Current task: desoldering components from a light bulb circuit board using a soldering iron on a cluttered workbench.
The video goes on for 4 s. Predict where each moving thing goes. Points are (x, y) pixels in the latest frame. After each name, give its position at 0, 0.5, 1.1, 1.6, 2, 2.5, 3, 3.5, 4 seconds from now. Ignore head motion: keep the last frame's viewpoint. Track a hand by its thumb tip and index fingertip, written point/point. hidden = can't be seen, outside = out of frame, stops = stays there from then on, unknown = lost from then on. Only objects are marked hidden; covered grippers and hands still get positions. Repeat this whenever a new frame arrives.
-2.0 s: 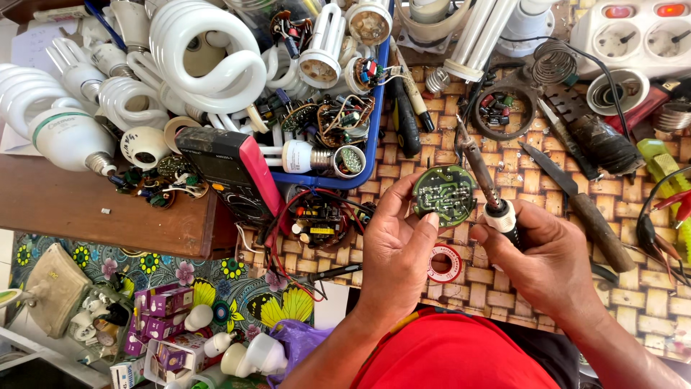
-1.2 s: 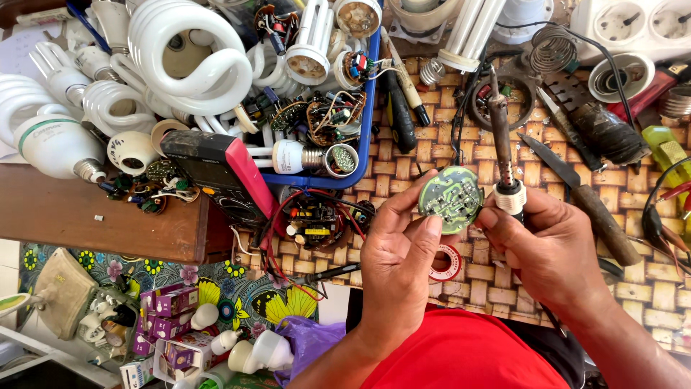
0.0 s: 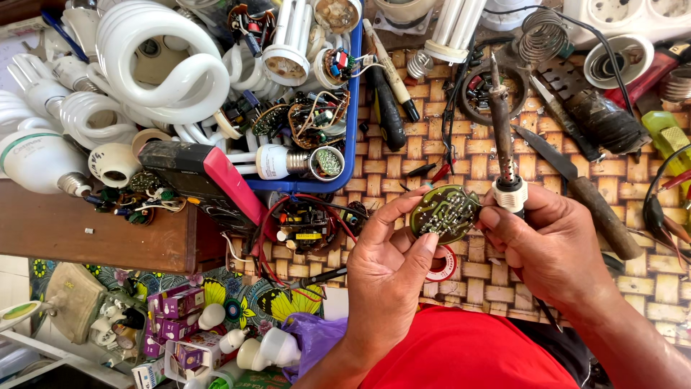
round green circuit board: (445, 214) (445, 215) (444, 215) (445, 221) (446, 224) (445, 223) (443, 226) (438, 229) (438, 222)
left hand: (434, 239)/(422, 201) (432, 240)/(418, 204) (430, 234)/(417, 204) (439, 241)/(419, 209) (446, 246)/(433, 202) (446, 239)/(433, 214) (439, 242)/(432, 232) (441, 252)/(434, 242) (436, 243)/(411, 215)
right hand: (486, 212)/(484, 213) (487, 211)/(495, 224) (486, 212)/(489, 216) (486, 212)/(487, 214) (486, 210)/(494, 221) (486, 217)/(488, 223) (484, 222)/(491, 238) (487, 222)/(481, 217) (478, 225)/(480, 230)

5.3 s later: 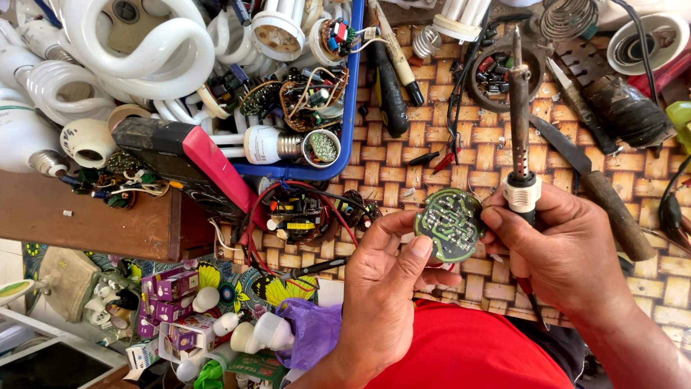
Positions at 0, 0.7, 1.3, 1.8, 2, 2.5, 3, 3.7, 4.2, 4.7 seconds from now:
round green circuit board: (451, 225) (459, 230) (454, 231) (448, 226) (448, 226) (448, 225) (416, 216) (425, 194) stops
soldering iron: (521, 182) (532, 177) (527, 181) (526, 182) (526, 188) (536, 185) (538, 189) (502, 192) (494, 189) (496, 188)
left hand: (424, 242)/(424, 220) (441, 257)/(430, 225) (445, 255)/(435, 212) (441, 245)/(426, 210) (446, 246)/(426, 213) (447, 245)/(432, 226) (424, 231)/(407, 193) (436, 212)/(412, 174) (435, 209)/(407, 171) (437, 206)/(412, 171)
right hand: (488, 212)/(489, 218) (498, 211)/(495, 208) (493, 213)/(494, 215) (490, 212)/(491, 222) (487, 216)/(492, 227) (493, 213)/(491, 216) (495, 210)/(501, 211) (469, 219)/(472, 223) (463, 215)/(465, 222) (466, 216)/(467, 218)

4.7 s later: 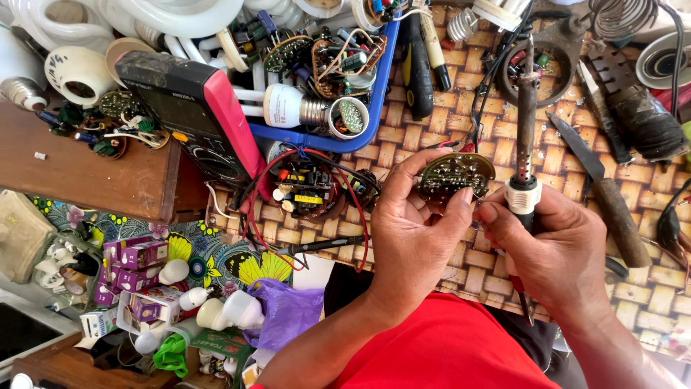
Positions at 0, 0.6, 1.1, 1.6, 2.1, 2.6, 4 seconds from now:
round green circuit board: (456, 178) (457, 179) (444, 174) (446, 170) stops
soldering iron: (523, 185) (521, 184) (555, 211) (586, 228) (580, 229) (574, 226) (571, 220)
left hand: (468, 194)/(447, 155) (469, 195)/(450, 158) (455, 188)/(439, 155) (455, 186)/(439, 148) (455, 188)/(443, 148) (452, 188)/(442, 150) (443, 184)/(438, 144)
right hand: (487, 209)/(488, 212) (484, 207)/(487, 209) (528, 234)/(546, 192) (579, 252)/(602, 217) (575, 249)/(596, 219) (572, 245)/(590, 216) (575, 247)/(596, 205)

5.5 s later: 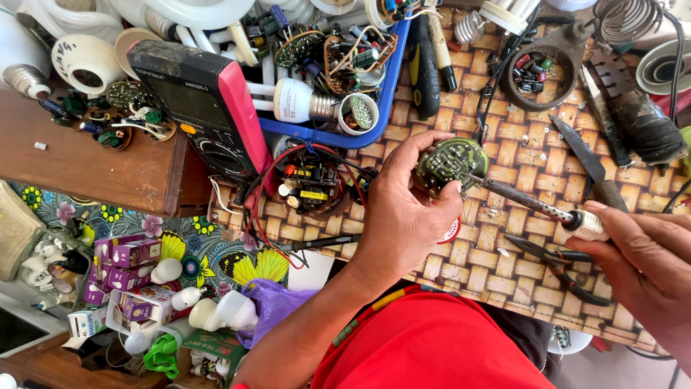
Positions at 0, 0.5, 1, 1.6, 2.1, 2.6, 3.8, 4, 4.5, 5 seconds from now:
round green circuit board: (452, 164) (454, 166) (456, 167) (459, 167) (457, 169) (460, 172) (478, 174) (486, 172) stops
soldering iron: (572, 220) (573, 223) (574, 225) (573, 223) (575, 221) (579, 223) (523, 190) (528, 190) (515, 190) (511, 190)
left hand: (449, 185)/(448, 139) (453, 188)/(452, 140) (450, 191)/(455, 141) (450, 189)/(459, 140) (447, 189)/(455, 146) (449, 195)/(462, 148) (485, 195)/(470, 150) (490, 195)/(476, 154) (483, 192)/(471, 154) (483, 191)/(476, 153)
right hand: (579, 244)/(596, 207) (582, 250)/(592, 208) (579, 249)/(591, 214) (580, 248)/(588, 216) (584, 255)/(596, 209) (588, 254)/(597, 209) (506, 211)/(510, 205) (508, 206)/(516, 208) (499, 210)/(505, 201) (498, 213)/(502, 201)

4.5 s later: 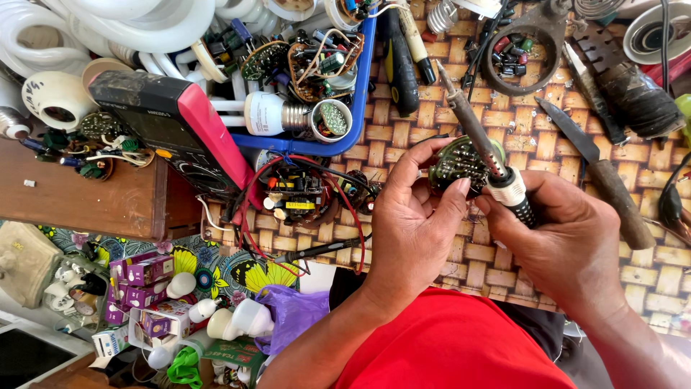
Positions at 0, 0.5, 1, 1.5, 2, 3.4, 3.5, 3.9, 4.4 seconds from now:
round green circuit board: (465, 165) (466, 167) (453, 162) (449, 160) stops
soldering iron: (502, 178) (498, 178) (559, 204) (588, 219) (578, 212) (580, 194) stops
left hand: (466, 185)/(450, 146) (464, 183)/(455, 144) (448, 178)/(444, 141) (445, 178)/(441, 140) (442, 178)/(440, 141) (437, 181)/(436, 139) (439, 180)/(435, 138) (442, 180)/(437, 137) (444, 180)/(443, 132)
right hand: (488, 200)/(493, 190) (486, 203)/(490, 190) (554, 229)/(569, 204) (583, 241)/(618, 207) (574, 239)/(617, 207) (605, 216)/(610, 175) (604, 212)/(605, 174) stops

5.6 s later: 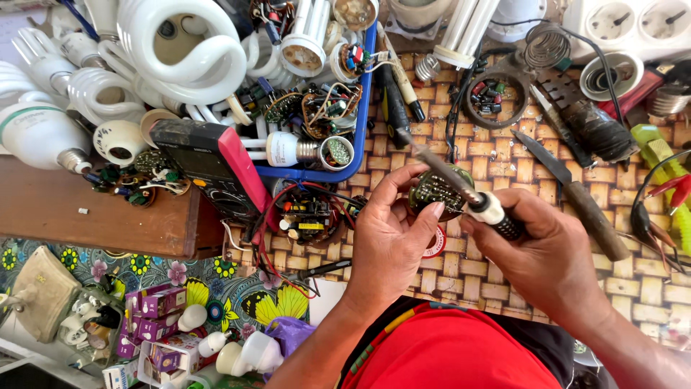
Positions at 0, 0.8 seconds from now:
round green circuit board: (439, 192) (448, 168)
soldering iron: (478, 202) (558, 169)
left hand: (439, 209)/(423, 170) (446, 185)/(428, 144)
right hand: (465, 226)/(478, 222) (550, 206)/(580, 183)

